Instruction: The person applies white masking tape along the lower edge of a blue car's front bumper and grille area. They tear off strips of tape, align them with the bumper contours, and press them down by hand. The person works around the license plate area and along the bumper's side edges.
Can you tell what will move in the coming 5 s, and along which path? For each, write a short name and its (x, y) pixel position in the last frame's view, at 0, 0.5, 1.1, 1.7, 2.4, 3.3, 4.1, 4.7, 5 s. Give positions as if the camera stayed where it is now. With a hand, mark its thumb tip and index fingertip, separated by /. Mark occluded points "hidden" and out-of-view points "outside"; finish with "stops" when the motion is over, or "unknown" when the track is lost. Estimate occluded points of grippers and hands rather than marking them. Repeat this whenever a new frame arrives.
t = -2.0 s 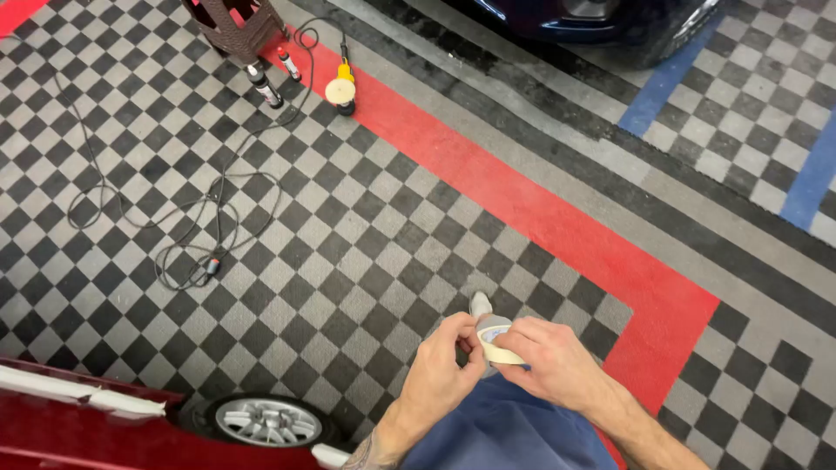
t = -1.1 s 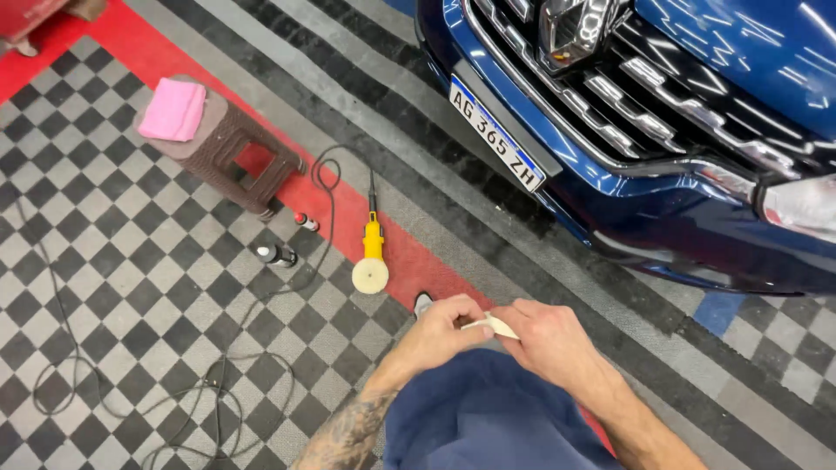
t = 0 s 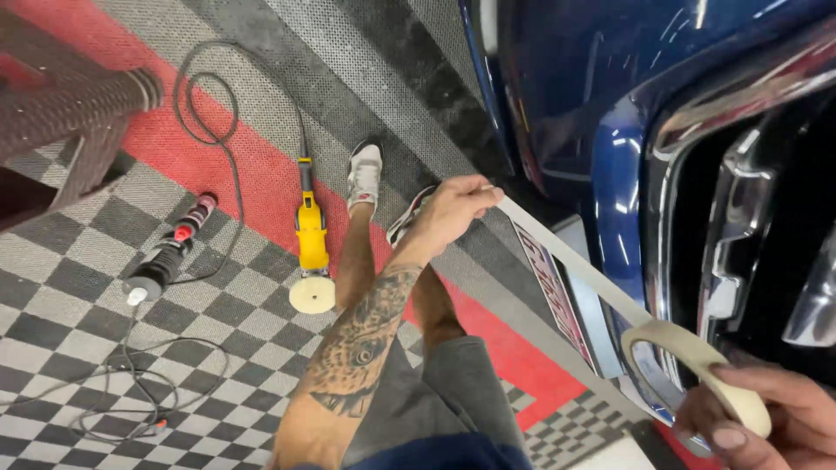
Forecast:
roll of white masking tape: (692, 385) (665, 411) (608, 352) (617, 349) (695, 343) (639, 364) (707, 333) (714, 352) (719, 352)
left hand: (501, 194)/(489, 204) (521, 171)/(511, 168) (515, 169)/(504, 181) (515, 171)/(507, 173) (523, 191)/(508, 185) (511, 210)/(507, 188) (498, 180)/(504, 190) (521, 191)/(526, 190) (524, 177)/(517, 190)
right hand: (728, 421)/(725, 368) (701, 468)/(666, 415) (590, 401)/(592, 342) (602, 386)/(595, 335) (673, 353)/(658, 305) (612, 379)/(594, 330) (695, 328)/(673, 296) (712, 326)/(690, 299) (718, 321)/(698, 294)

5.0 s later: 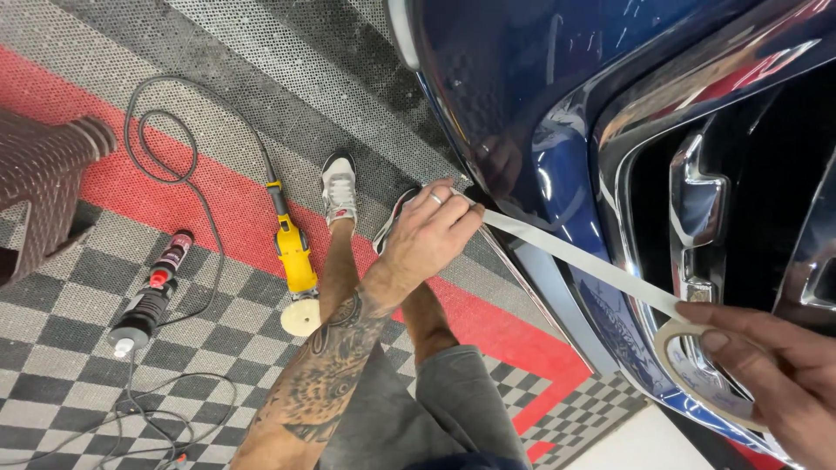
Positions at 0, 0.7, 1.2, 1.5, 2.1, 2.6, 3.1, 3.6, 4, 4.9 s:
roll of white masking tape: (712, 375) (733, 376) (730, 383) (701, 392) (621, 359) (619, 389) (630, 414) (632, 402) (632, 399) (603, 384)
left hand: (477, 199)/(472, 213) (477, 203)/(476, 205) (473, 205)/(479, 211) (473, 223)/(485, 214) (521, 279)/(555, 242) (554, 251)/(550, 242) (551, 244)/(548, 240) (555, 245)/(551, 244) (593, 307)/(600, 295) (627, 399)/(646, 390)
right hand: (708, 339)/(684, 307) (730, 334)/(705, 303) (733, 333)/(704, 308) (699, 346)/(675, 318) (607, 360)/(594, 322) (606, 396)/(605, 352) (624, 412)/(622, 404) (625, 397)/(620, 385) (632, 390)/(625, 385) (608, 371)/(604, 366)

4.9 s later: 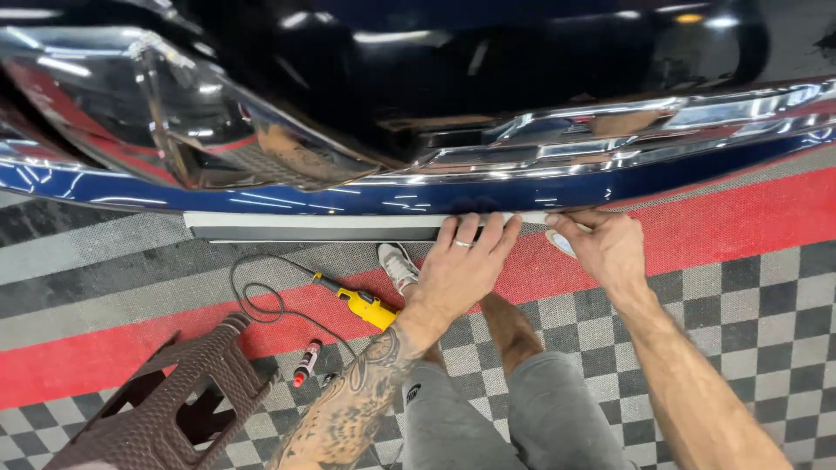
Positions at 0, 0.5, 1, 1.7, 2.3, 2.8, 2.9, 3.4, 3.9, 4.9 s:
roll of white masking tape: (567, 236) (594, 236) (552, 245) (521, 243) (510, 326) (416, 342) (431, 344) (440, 254) (397, 273) (594, 244)
left hand: (503, 246)/(518, 218) (514, 243)/(534, 216) (520, 241)/(538, 218) (539, 250)/(538, 232) (531, 297)/(531, 276) (369, 318)/(359, 322) (275, 294)/(273, 294) (174, 225)/(171, 240) (205, 213)/(205, 225) (197, 226)/(201, 228)
right hand: (551, 219)/(555, 215) (579, 232)/(576, 223) (541, 220)/(534, 222) (508, 219)/(504, 224) (510, 332)/(508, 312) (419, 361)/(414, 317) (419, 359)/(411, 322) (431, 273)/(440, 219) (391, 281)/(389, 251) (570, 246)/(565, 236)

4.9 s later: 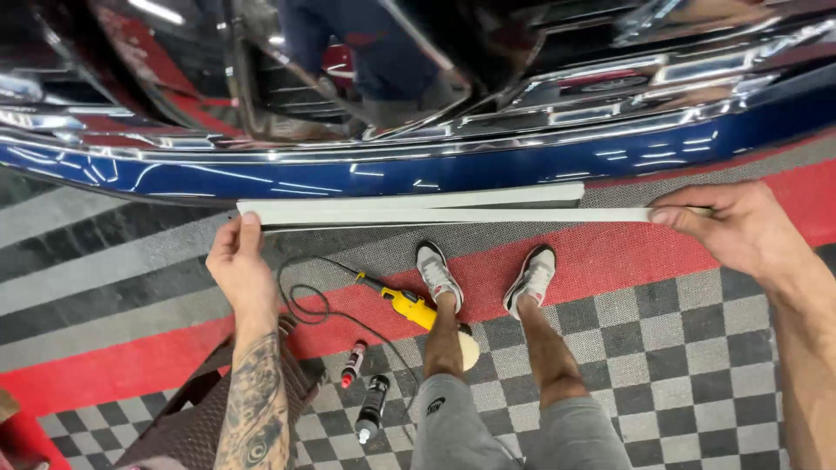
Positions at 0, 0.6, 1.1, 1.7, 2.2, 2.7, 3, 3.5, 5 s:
roll of white masking tape: (687, 214) (686, 194) (700, 208) (588, 189) (584, 196) (564, 200) (553, 203) (536, 207) (432, 373)
left hand: (249, 216)/(252, 220) (292, 211)/(278, 216) (568, 246)/(560, 193) (610, 229)/(622, 198) (611, 223)/(622, 199) (604, 224)/(613, 197) (548, 239)/(572, 189) (523, 219)/(531, 185) (254, 229)/(283, 208)
right hand: (655, 218)/(648, 208) (657, 191)/(651, 186) (676, 197)/(675, 191) (573, 182)/(567, 184) (570, 195)/(562, 191) (555, 174)/(555, 159) (570, 165)/(568, 168) (535, 168)/(525, 178) (428, 359)/(428, 352)

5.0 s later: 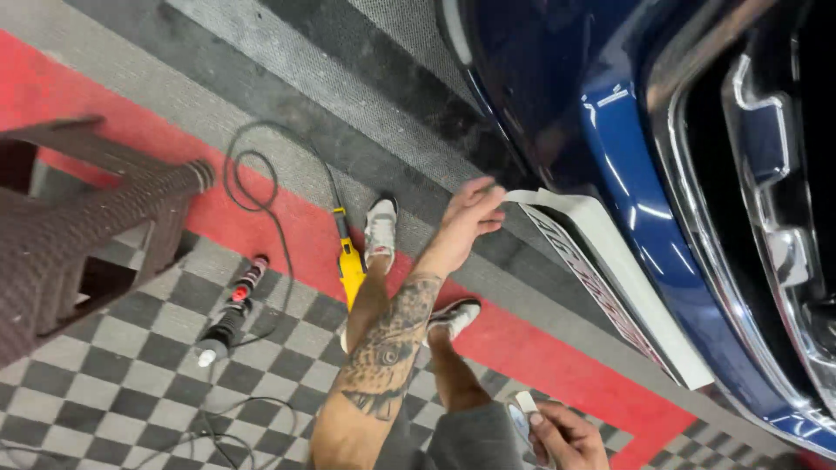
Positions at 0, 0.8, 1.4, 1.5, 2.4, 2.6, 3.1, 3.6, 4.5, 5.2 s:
roll of white masking tape: (525, 428) (537, 400) (533, 393) (534, 385) (533, 271) (589, 298) (612, 290) (623, 278) (651, 391) (694, 399)
left hand: (500, 192)/(496, 180) (517, 196)/(510, 197) (516, 187)/(507, 188) (502, 190)/(494, 193) (519, 228)/(516, 238) (488, 166)/(485, 178) (513, 172)/(510, 185) (508, 180)/(511, 185) (575, 219)/(549, 191) (560, 214)/(534, 225)
right hand: (535, 417)/(523, 405) (536, 397)/(531, 388) (528, 386)/(520, 377) (530, 383)/(528, 369) (527, 282)/(535, 261) (567, 304)/(592, 256) (589, 301)/(612, 259) (604, 285)/(625, 242) (658, 389)/(646, 380) (687, 393)/(678, 391)

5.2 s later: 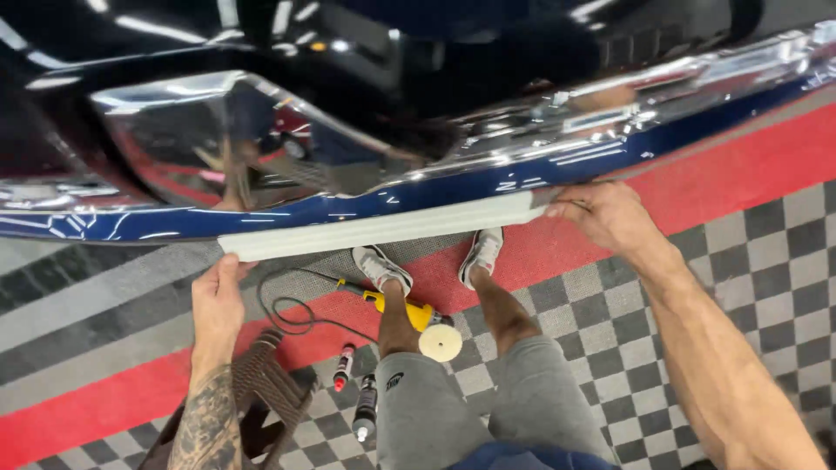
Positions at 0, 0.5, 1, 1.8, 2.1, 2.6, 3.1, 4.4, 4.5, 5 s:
roll of white masking tape: (567, 200) (550, 195) (524, 212) (597, 262) (683, 221) (670, 202) (763, 149) (771, 92) (775, 94) (783, 67)
left hand: (233, 252)/(255, 260) (548, 235)/(557, 211) (512, 226)/(498, 211) (498, 251)/(509, 205) (523, 237)/(528, 216) (668, 216)/(659, 217) (607, 197)/(604, 207) (604, 159)/(602, 168) (613, 176)/(622, 179) (662, 168)/(679, 150)
right hand: (547, 206)/(551, 207) (529, 196)/(520, 188) (496, 195)/(515, 211) (594, 262)/(589, 256) (680, 221)/(669, 210) (656, 212)/(646, 215) (752, 158)/(743, 143) (765, 94)/(749, 90) (763, 95)/(741, 91) (772, 78)/(750, 73)

